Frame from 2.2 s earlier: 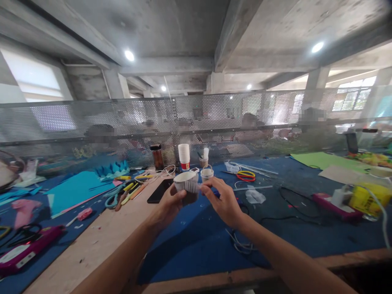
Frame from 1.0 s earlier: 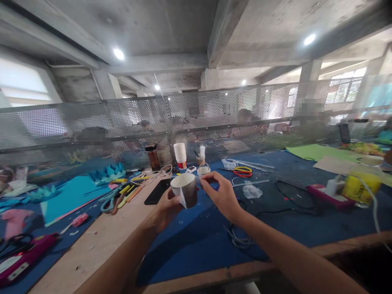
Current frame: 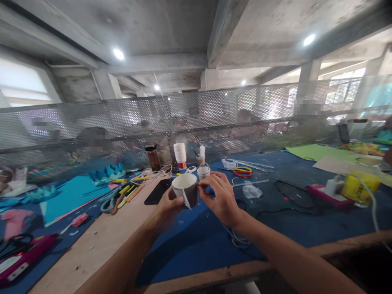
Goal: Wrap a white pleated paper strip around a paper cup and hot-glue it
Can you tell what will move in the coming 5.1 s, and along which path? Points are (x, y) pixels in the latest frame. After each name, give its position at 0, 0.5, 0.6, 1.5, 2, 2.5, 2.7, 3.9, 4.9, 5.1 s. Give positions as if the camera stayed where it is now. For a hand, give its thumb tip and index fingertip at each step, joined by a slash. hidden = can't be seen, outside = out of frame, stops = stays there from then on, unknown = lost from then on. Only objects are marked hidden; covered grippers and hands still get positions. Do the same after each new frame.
left hand: (184, 198)/(189, 179) (184, 198)/(188, 181) (184, 198)/(188, 180) (184, 198)/(190, 181) (189, 193)/(180, 175) (187, 194)/(183, 175) (186, 195)/(184, 176) (185, 195)/(187, 177) (186, 195)/(193, 186) (185, 196)/(194, 184)
right hand: (201, 186)/(198, 187) (200, 186)/(197, 188) (200, 185)/(198, 188) (194, 196)/(191, 199) (183, 204)/(194, 192) (201, 184)/(203, 188) (203, 181)/(205, 185) (200, 185)/(202, 187) stops

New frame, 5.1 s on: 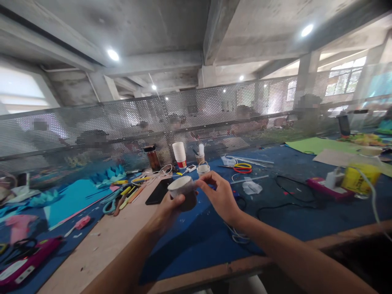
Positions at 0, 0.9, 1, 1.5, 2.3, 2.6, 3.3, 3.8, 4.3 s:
left hand: (184, 195)/(192, 183) (183, 200)/(194, 186) (184, 200)/(194, 186) (181, 201)/(194, 186) (179, 200)/(194, 189) (179, 199)/(195, 191) (178, 195)/(192, 188) (180, 193)/(193, 186) (183, 191)/(192, 182)

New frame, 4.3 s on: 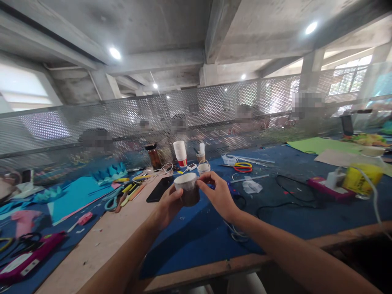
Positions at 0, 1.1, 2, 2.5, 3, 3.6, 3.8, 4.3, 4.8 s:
paper cup with white pleated strip: (187, 189) (185, 193) (185, 192) (177, 188) (181, 190) (181, 190) (178, 188) (172, 184) (173, 184)
blue hot glue gun: (232, 190) (232, 190) (222, 188) (216, 174) (204, 167) (201, 173) (208, 167) (209, 174) (208, 178)
left hand: (183, 189)/(192, 180) (188, 190)/(194, 185) (187, 189)/(192, 182) (183, 187)/(182, 174) (184, 186)/(190, 181) (186, 186)/(189, 181) (180, 185)/(186, 179) (178, 184)/(178, 171) (178, 185)/(176, 173)
right hand: (198, 181)/(198, 181) (199, 182)/(199, 183) (229, 190)/(234, 191) (221, 177)/(225, 183) (205, 179)/(203, 175) (208, 188)/(205, 183) (212, 178)/(212, 178) (207, 185)/(209, 188) (206, 188)/(206, 191)

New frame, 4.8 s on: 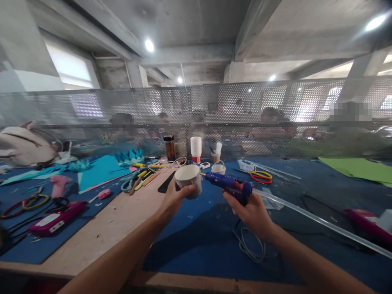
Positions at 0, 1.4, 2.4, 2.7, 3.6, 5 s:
blue hot glue gun: (230, 185) (230, 186) (232, 183) (237, 176) (230, 184) (230, 181)
left hand: (195, 184)/(193, 170) (195, 184)/(194, 168) (194, 184)/(195, 169) (192, 180)/(197, 170) (195, 183)/(201, 181) (195, 183)/(203, 179)
right hand: (224, 193)/(223, 196) (225, 196)/(235, 208) (226, 192)/(236, 206) (230, 184)/(231, 194) (223, 192)/(226, 202) (224, 189)/(230, 203)

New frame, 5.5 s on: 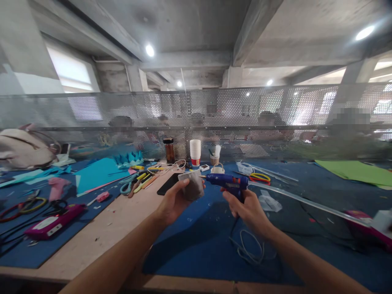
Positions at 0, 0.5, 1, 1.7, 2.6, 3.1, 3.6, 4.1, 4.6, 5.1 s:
left hand: (189, 179)/(199, 177) (187, 175)/(198, 177) (189, 178)/(201, 180) (191, 178)/(202, 182) (192, 179)/(203, 182) (190, 178)/(201, 183) (192, 179)/(203, 183) stops
right hand: (223, 191)/(223, 196) (220, 195)/(219, 200) (222, 191)/(226, 201) (224, 191)/(230, 202) (224, 192)/(231, 208) (222, 195)/(229, 207) (225, 189)/(224, 197) stops

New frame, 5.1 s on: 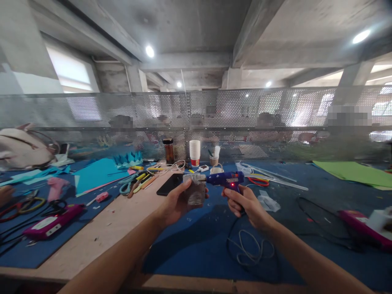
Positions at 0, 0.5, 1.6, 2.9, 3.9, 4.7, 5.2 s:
paper cup with white pleated strip: (195, 190) (194, 189) (194, 189) (194, 187) (192, 183) stops
blue hot glue gun: (227, 179) (228, 178) (230, 181) (235, 177) (226, 189) stops
left hand: (192, 180)/(203, 184) (191, 179)/(202, 182) (195, 182)/(202, 183) (199, 187)/(197, 175) (202, 190)/(192, 174) (202, 189)/(189, 171) (202, 190)/(188, 171)
right hand: (225, 188)/(223, 196) (227, 186)/(226, 195) (224, 189)/(230, 202) (228, 186)/(230, 195) (222, 197)/(221, 200) stops

